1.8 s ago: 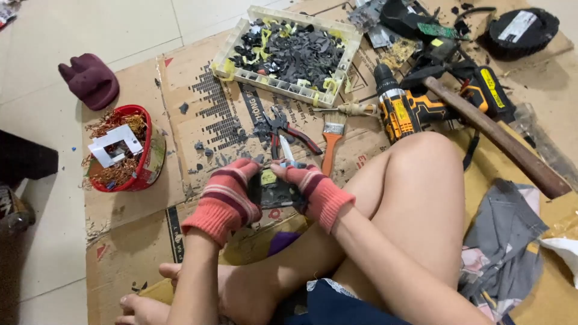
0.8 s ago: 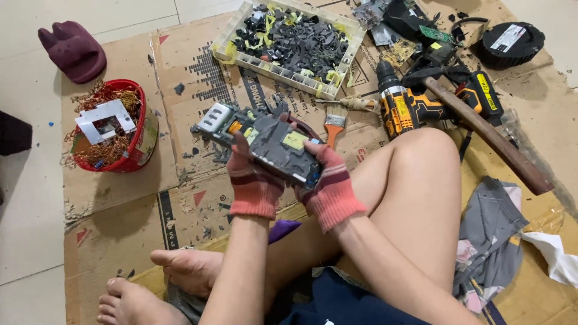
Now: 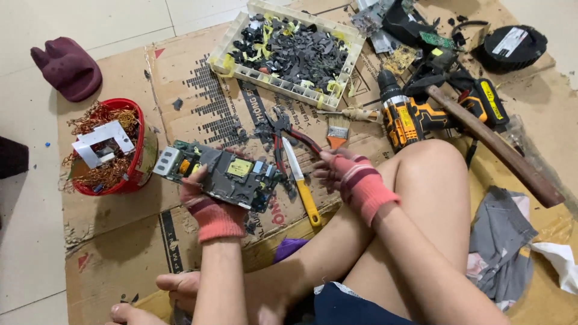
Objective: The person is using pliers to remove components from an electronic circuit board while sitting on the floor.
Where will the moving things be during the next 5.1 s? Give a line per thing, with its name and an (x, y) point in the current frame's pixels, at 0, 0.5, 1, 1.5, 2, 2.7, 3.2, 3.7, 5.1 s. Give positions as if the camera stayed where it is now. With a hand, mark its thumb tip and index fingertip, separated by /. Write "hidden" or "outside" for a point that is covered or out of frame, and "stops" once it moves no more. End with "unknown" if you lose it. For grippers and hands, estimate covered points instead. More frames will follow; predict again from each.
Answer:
grey-coated circuit board: (219, 174) (201, 182) (187, 194) (190, 190) (214, 179) (218, 182) (212, 184) (201, 185) (208, 180)
red and black pliers: (284, 134) (284, 134) (283, 133) (286, 132) (336, 100) (341, 138) (316, 175) (308, 190) (303, 165)
left hand: (203, 163)/(210, 149) (185, 175)/(188, 169) (167, 187)/(170, 183) (179, 179)/(183, 172) (210, 162)/(213, 158) (202, 165)/(213, 157) (197, 168)/(202, 164) (180, 174)/(187, 164) (186, 184)/(195, 165)
right hand: (322, 152)/(325, 152) (353, 139)/(349, 137) (298, 140)/(305, 136) (302, 142)/(304, 142) (340, 135)/(330, 133) (343, 166)/(331, 186) (332, 211)/(327, 173) (344, 229)/(314, 199) (324, 206)/(293, 191)

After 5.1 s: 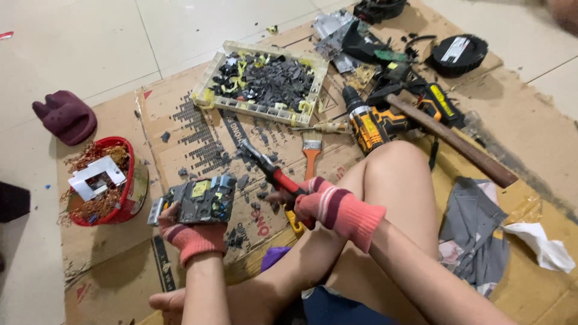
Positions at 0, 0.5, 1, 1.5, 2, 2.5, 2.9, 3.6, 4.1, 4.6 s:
grey-coated circuit board: (194, 200) (183, 201) (186, 199) (186, 200) (189, 194) (186, 188) (207, 193) (196, 184) (196, 167) (200, 184)
red and black pliers: (276, 175) (279, 187) (257, 212) (277, 198) (276, 196) (277, 192) (270, 190) (271, 195) (282, 203) (271, 191)
left hand: (173, 205)/(181, 188) (164, 204)/(173, 183) (171, 177)/(181, 175) (171, 179)/(178, 178) (171, 181)/(178, 176) (165, 180)/(173, 168) (183, 173)/(200, 175) (188, 186)/(184, 174) (215, 181)/(209, 169) (193, 169)/(187, 167)
right hand: (302, 213)/(273, 203) (307, 218)/(288, 209) (286, 242)/(276, 228) (297, 236)/(280, 220) (300, 233)/(281, 225) (307, 228)/(280, 214) (307, 223)/(280, 190) (294, 243)/(292, 233) (290, 236)/(290, 234) (291, 235)/(291, 212)

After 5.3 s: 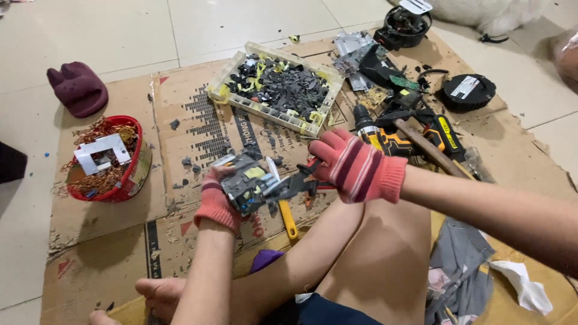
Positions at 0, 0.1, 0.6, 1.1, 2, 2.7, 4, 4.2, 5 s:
grey-coated circuit board: (244, 181) (229, 174) (226, 180) (219, 170) (248, 194) (218, 173) (181, 192) (181, 195) (161, 204)
red and black pliers: (301, 182) (299, 180) (289, 200) (291, 204) (296, 217) (286, 200) (261, 200) (266, 195) (257, 173)
left hand: (226, 160)/(232, 153) (222, 159)/(229, 150) (215, 186)/(225, 164) (212, 173)/(218, 151) (212, 156)/(215, 159) (203, 172)/(212, 155) (171, 200)/(178, 202) (174, 202)/(179, 192) (158, 203)/(166, 194)
right hand: (317, 174)/(322, 172) (325, 193)/(320, 182) (301, 258)/(295, 244) (299, 247)/(296, 240) (312, 195)/(309, 189) (294, 249)/(289, 229) (272, 248)/(233, 224) (278, 242)/(247, 201) (266, 186)/(255, 183)

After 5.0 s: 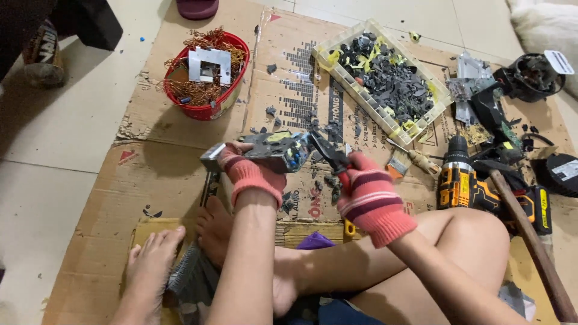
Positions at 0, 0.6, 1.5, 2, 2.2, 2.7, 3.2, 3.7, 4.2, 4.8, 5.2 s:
grey-coated circuit board: (262, 152) (228, 152) (266, 139) (248, 153) stops
red and black pliers: (338, 163) (320, 193) (358, 196) (347, 188) (331, 189) (318, 194) (314, 213) stops
yellow-handled knife: (354, 191) (354, 191) (354, 191) (354, 191) (354, 191) (354, 191) (354, 191) (355, 172) (318, 159) (301, 159) (305, 158)
small grey electronic component: hidden hidden hidden hidden hidden (290, 139) (293, 154) (288, 160) (289, 155) (300, 151) (304, 150)
left hand: (246, 145)/(250, 139) (199, 153)/(213, 132) (278, 145)/(262, 143) (212, 186)/(191, 183) (282, 170)/(281, 163) (284, 137)/(296, 136) (285, 149)/(292, 143) (285, 158)/(291, 153) (291, 153)/(293, 149) (293, 154)/(285, 146) (300, 153)/(300, 148)
right hand: (349, 183)/(338, 173) (347, 236)/(338, 242) (363, 241)/(348, 222) (349, 236)/(327, 214) (343, 239)/(312, 218) (342, 252)/(315, 224) (322, 243)/(333, 240) (337, 178)/(347, 168) (318, 162)/(313, 155) (301, 161)/(300, 145) (307, 165)/(306, 149)

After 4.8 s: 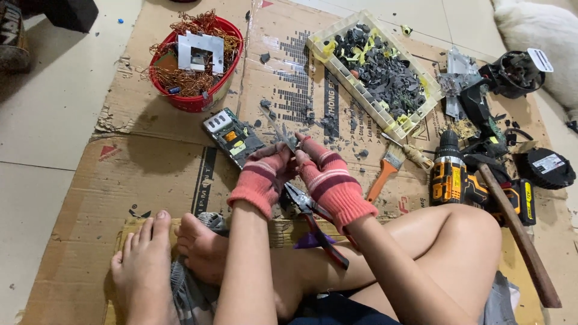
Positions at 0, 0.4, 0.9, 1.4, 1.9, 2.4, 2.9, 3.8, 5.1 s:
yellow-handled knife: (296, 152) (300, 151) (304, 139) (305, 140) (304, 143) (309, 135) (305, 142) (318, 147) (311, 135)
small grey electronic component: (291, 144) (297, 143) (300, 138) (302, 139) (303, 135) (305, 134) (301, 141) (307, 147) (306, 134)
left hand: (284, 147)/(276, 139) (293, 145)/(293, 141) (310, 138)/(303, 135) (307, 143)/(304, 136) (297, 146)/(299, 138) (299, 137)/(299, 134) (292, 138)/(297, 138) (300, 145)/(299, 145) (311, 131)/(308, 127)
right hand: (297, 154)/(295, 137) (303, 159)/(300, 142) (311, 152)/(304, 136) (307, 151)/(307, 137) (308, 153)/(311, 135) (311, 141)/(309, 129) (307, 147)/(307, 133) (322, 145)/(314, 137) (318, 138)/(319, 133)

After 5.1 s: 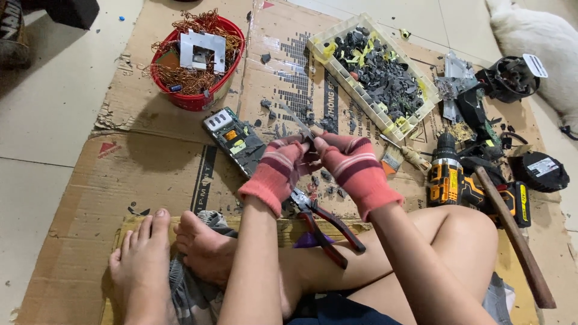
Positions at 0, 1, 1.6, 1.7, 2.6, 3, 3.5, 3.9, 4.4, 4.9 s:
yellow-handled knife: (312, 139) (308, 146) (308, 149) (305, 146) (310, 148) (315, 145) (316, 150) (316, 140) (327, 161) (320, 205)
small grey electronic component: (307, 138) (306, 140) (304, 143) (303, 141) (306, 142) (308, 138) (308, 141) (308, 133) (294, 140) (269, 138)
left hand: (312, 136)/(308, 132) (303, 145)/(304, 142) (299, 136)/(294, 135) (299, 136)/(294, 134) (305, 134)/(301, 130) (311, 134)/(307, 131) (305, 142)/(307, 139) (305, 135)/(309, 129) (296, 140)/(292, 137) (268, 144)/(266, 142)
right hand: (319, 142)/(320, 137) (320, 161)/(313, 143) (315, 157)/(310, 140) (315, 159)/(312, 138) (317, 156)/(315, 139) (317, 153)/(317, 139) (313, 153)/(313, 136) (316, 140)/(315, 135) (329, 164)/(328, 153) (272, 138)/(274, 137)

